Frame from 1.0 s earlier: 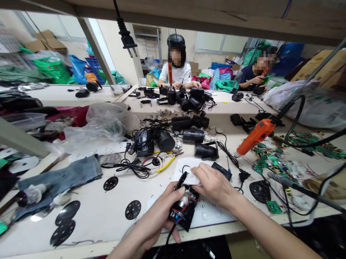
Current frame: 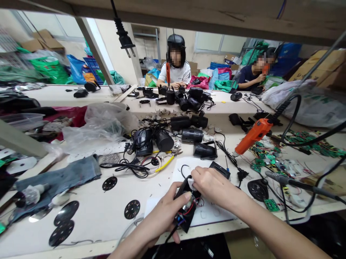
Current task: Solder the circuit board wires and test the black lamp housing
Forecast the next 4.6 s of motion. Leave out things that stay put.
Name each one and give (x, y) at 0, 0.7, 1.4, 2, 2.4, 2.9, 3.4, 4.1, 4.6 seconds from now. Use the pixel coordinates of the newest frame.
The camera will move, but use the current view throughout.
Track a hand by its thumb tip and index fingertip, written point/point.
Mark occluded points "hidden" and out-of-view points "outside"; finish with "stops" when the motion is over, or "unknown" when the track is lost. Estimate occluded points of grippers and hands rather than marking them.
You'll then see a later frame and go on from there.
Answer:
black lamp housing with cord: (185, 206) (185, 203) (172, 192) (172, 192) (163, 189) (154, 190) (161, 196) stops
crumpled white wiping cloth: (191, 182) (197, 172) (191, 163) (187, 144) stops
left hand: (194, 191)/(190, 185) (187, 186)/(190, 185) (168, 180)/(175, 181) (164, 181)/(177, 182) (153, 183)/(164, 181) (162, 198)/(154, 176) (169, 203)/(155, 183) (171, 199)/(155, 182) (171, 200)/(156, 186)
right hand: (199, 179)/(194, 182) (198, 162)/(195, 162) (192, 157)/(198, 168) (196, 217)/(187, 214) (168, 248)/(166, 229) (199, 229)/(197, 217) (194, 217)/(193, 235) (186, 210)/(178, 211) (182, 205)/(176, 206)

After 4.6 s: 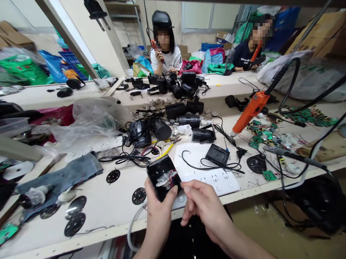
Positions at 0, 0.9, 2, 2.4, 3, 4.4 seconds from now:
black lamp housing with cord: (164, 178) (169, 174) (179, 190) (177, 185) (182, 183) (177, 183)
left hand: (174, 183)/(158, 173) (175, 174)/(171, 166) (191, 218)/(187, 186) (189, 213)/(185, 183) (192, 211)/(188, 184) (169, 177)/(175, 172)
right hand: (184, 184)/(179, 186) (190, 198)/(178, 186) (190, 194)/(195, 188) (191, 203)/(190, 189) (195, 200)/(195, 189) (195, 129)/(210, 123)

